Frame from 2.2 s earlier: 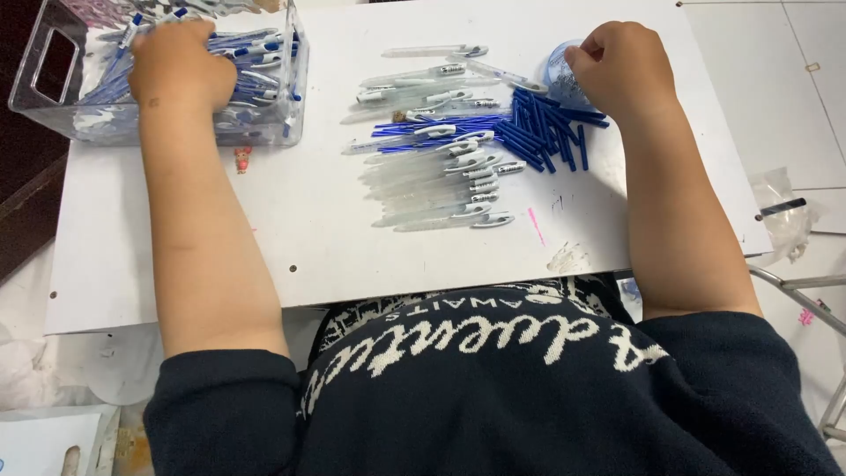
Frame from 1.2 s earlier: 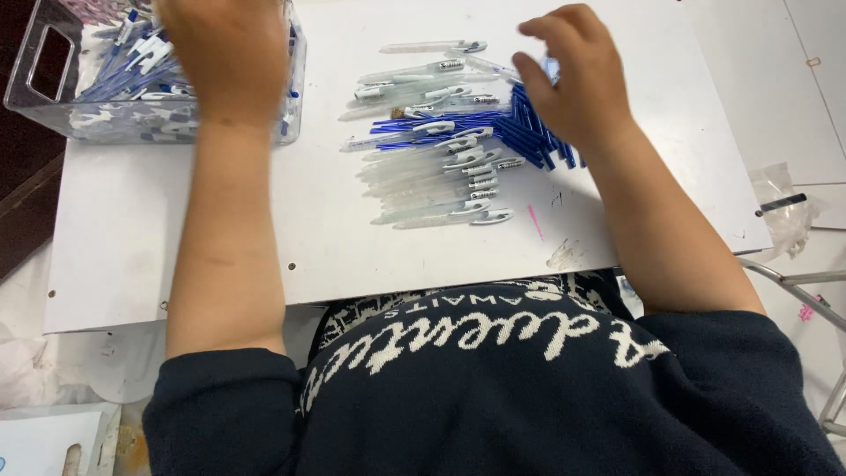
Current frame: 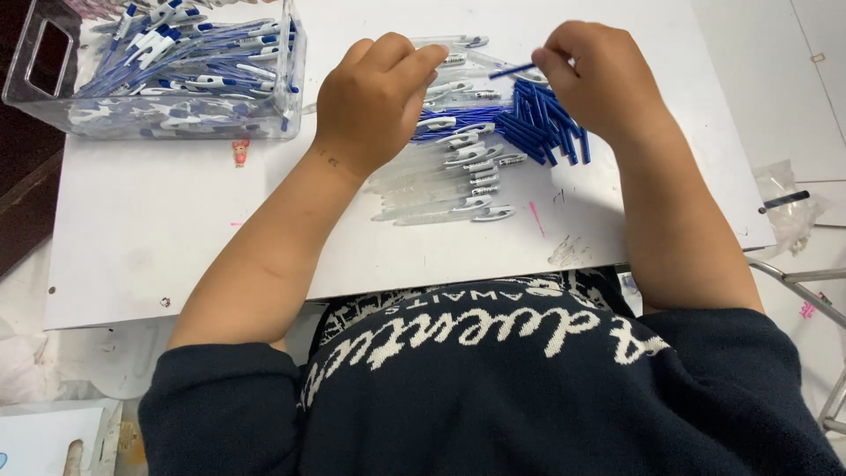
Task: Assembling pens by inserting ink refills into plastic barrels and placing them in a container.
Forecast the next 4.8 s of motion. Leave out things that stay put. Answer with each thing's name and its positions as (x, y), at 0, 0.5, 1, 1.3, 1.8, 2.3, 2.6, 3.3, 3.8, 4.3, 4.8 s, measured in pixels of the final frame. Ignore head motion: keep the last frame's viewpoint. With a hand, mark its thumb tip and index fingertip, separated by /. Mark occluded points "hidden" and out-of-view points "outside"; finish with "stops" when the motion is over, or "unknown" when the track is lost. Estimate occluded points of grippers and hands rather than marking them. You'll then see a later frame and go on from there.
clear pen barrel with white clip: (377, 90) (401, 91) (403, 72) (374, 52) (389, 66) (432, 89) (433, 145) hidden hidden hidden hidden
short dark blue tube: hidden hidden hidden hidden hidden hidden hidden hidden hidden (485, 82) (503, 68)
left hand: (419, 72)/(441, 54) (436, 85)/(469, 94) (446, 84)/(470, 99) (402, 57)/(430, 57) (435, 73)/(457, 82) (477, 100)/(485, 121) (479, 156)/(493, 141) (238, 75)/(262, 54) (215, 72)/(220, 52) (455, 95)/(462, 73) (447, 109)/(476, 83)
right hand: (543, 54)/(546, 69) (499, 116)/(507, 102) (471, 113)/(476, 113) (501, 85)/(494, 87) (489, 74)/(478, 86) (499, 63)/(484, 122) (543, 45)/(544, 64) (559, 54)/(557, 52) (569, 41)/(558, 45) (500, 79)/(489, 73) (495, 82)/(499, 91)

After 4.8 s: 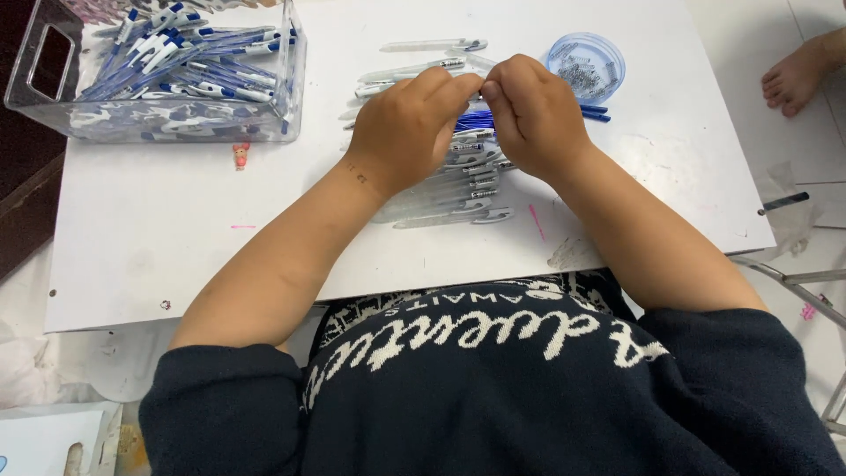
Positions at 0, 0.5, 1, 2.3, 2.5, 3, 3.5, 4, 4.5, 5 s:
clear pen barrel with white clip: (412, 108) (394, 96) (387, 94) (430, 85) (420, 112) (416, 137) hidden hidden hidden hidden
short dark blue tube: (502, 71) (519, 58) hidden hidden hidden hidden hidden hidden hidden hidden
clear pen barrel with white clip: hidden hidden hidden hidden hidden hidden hidden hidden (390, 91) (408, 105)
left hand: (446, 112)/(475, 86) (422, 98)/(463, 68) (415, 96)/(451, 74) (473, 103)/(478, 122) (464, 127)/(480, 112) (470, 150)/(475, 136) (273, 40)/(252, 77) outside/(219, 64) (472, 101)/(423, 84) (437, 112)/(458, 112)
right hand: (494, 85)/(497, 94) (555, 30)/(554, 76) (536, 116)/(550, 112) (491, 71)/(500, 128) (510, 51)/(489, 102) (562, 50)/(566, 70) (553, 44)/(585, 81) (549, 33)/(561, 56) (454, 137)/(449, 119) (496, 99)/(496, 112)

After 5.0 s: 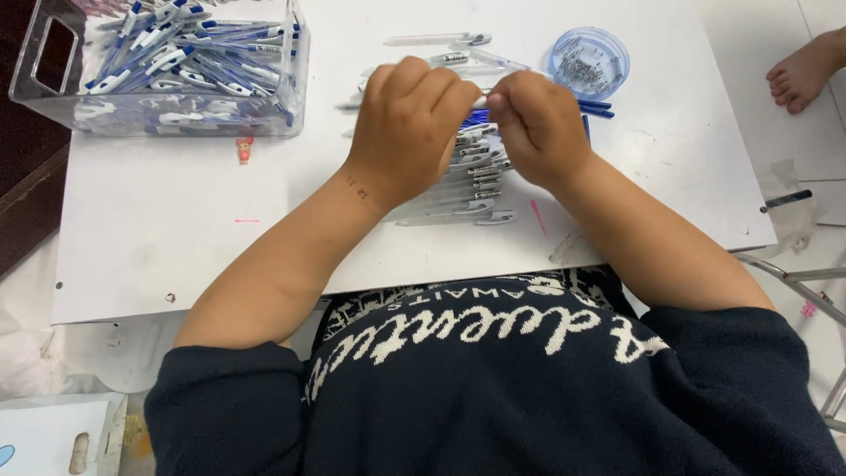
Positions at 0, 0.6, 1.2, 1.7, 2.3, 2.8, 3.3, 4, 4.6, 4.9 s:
clear pen barrel with white clip: (410, 102) (376, 86) (393, 102) (352, 73) (424, 88) (423, 129) hidden hidden hidden hidden
thin blue ink refill: hidden (452, 63) (468, 106) (453, 105) hidden hidden hidden hidden hidden hidden
left hand: (439, 109)/(460, 109) (424, 77)/(434, 68) (445, 107)/(449, 106) (411, 73)/(424, 48) (477, 104)/(475, 124) (471, 151)/(473, 141) (263, 39)/(232, 19) (243, 83)/(272, 75) (256, 92)/(279, 78) (231, 24)/(233, 17)
right hand: (498, 95)/(498, 109) (557, 32)/(552, 51) (475, 115)/(474, 109) (482, 100)/(485, 93) (496, 67)/(485, 128) (572, 25)/(571, 43) (567, 27)/(571, 36) (555, 30)/(563, 33) (546, 46)/(552, 28) (550, 31)/(553, 38)

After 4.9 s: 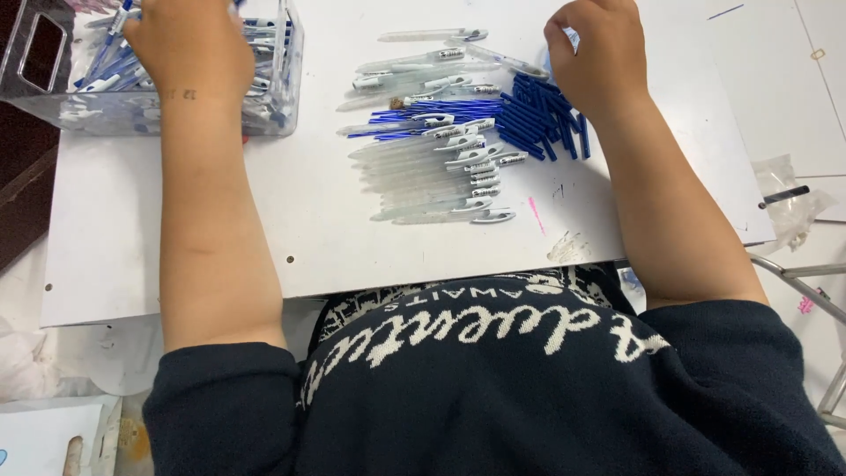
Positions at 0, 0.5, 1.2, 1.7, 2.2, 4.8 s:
clear pen barrel with white clip: hidden (402, 96) (383, 70) (374, 84) (357, 71) hidden
short dark blue tube: hidden (483, 91) (517, 50) hidden hidden hidden
thin blue ink refill: hidden hidden (468, 57) (451, 84) (467, 73) hidden
left hand: (226, 16)/(228, 10) (447, 92)/(474, 68) (424, 61)/(456, 49) (414, 90)/(432, 85) (393, 73)/(425, 62) (359, 34)/(383, 30)
right hand: (552, 25)/(555, 31) (483, 96)/(488, 98) (549, 51)/(542, 82) (544, 109)/(554, 105) (515, 76)/(506, 79) (510, 54)/(505, 40)

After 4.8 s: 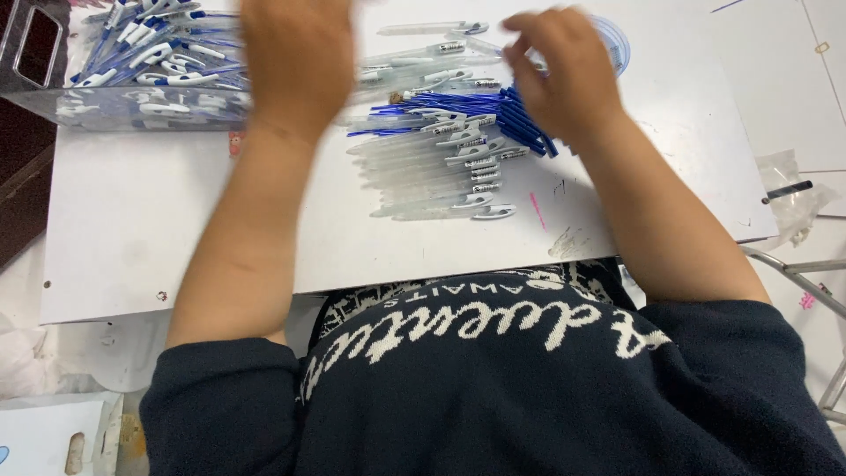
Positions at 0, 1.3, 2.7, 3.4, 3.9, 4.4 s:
clear pen barrel with white clip: hidden (403, 92) (380, 71) (421, 86) (425, 80) (420, 116)
left hand: (358, 29)/(383, 24) (454, 81)/(480, 72) (422, 69)/(452, 61) (470, 88)/(487, 91) (477, 98)/(479, 114) (467, 120)/(486, 111)
right hand: (512, 48)/(507, 34) (487, 89)/(489, 128) (499, 78)/(497, 81) (516, 47)/(470, 92) (493, 65)/(492, 123) (508, 38)/(490, 88)

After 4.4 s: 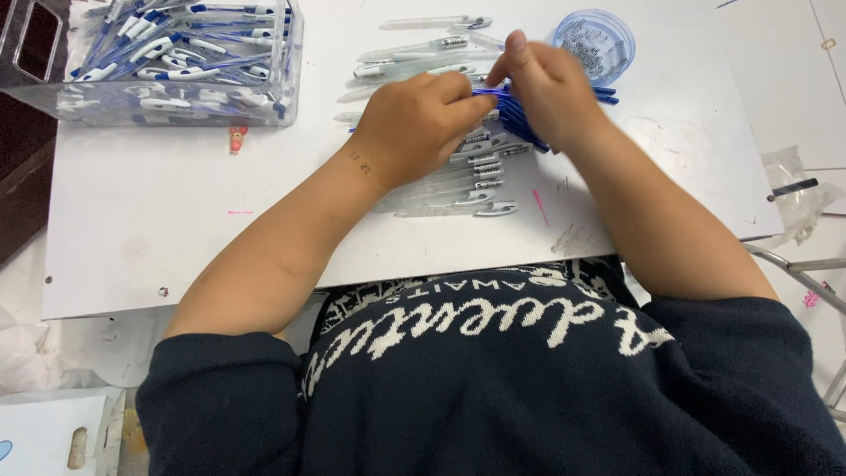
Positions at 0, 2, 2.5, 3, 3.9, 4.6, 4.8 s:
clear pen barrel with white clip: hidden hidden (404, 61) (456, 17) (414, 71) (380, 61) (387, 63)
short dark blue tube: hidden hidden (332, 46) (391, 53) (494, 65) (524, 31) hidden
left hand: (470, 116)/(489, 107) (222, 37)/(228, 56) (424, 64)/(446, 69) (400, 48)/(433, 38) (461, 78)/(473, 43) (418, 62)/(448, 31) (424, 69)/(460, 43)
right hand: (512, 34)/(494, 84) (611, 5)/(596, 7) (471, 93)/(472, 70) (532, 43)/(525, 44) (500, 67)/(497, 62) (559, 10)/(556, 53) (561, 61)/(570, 75)

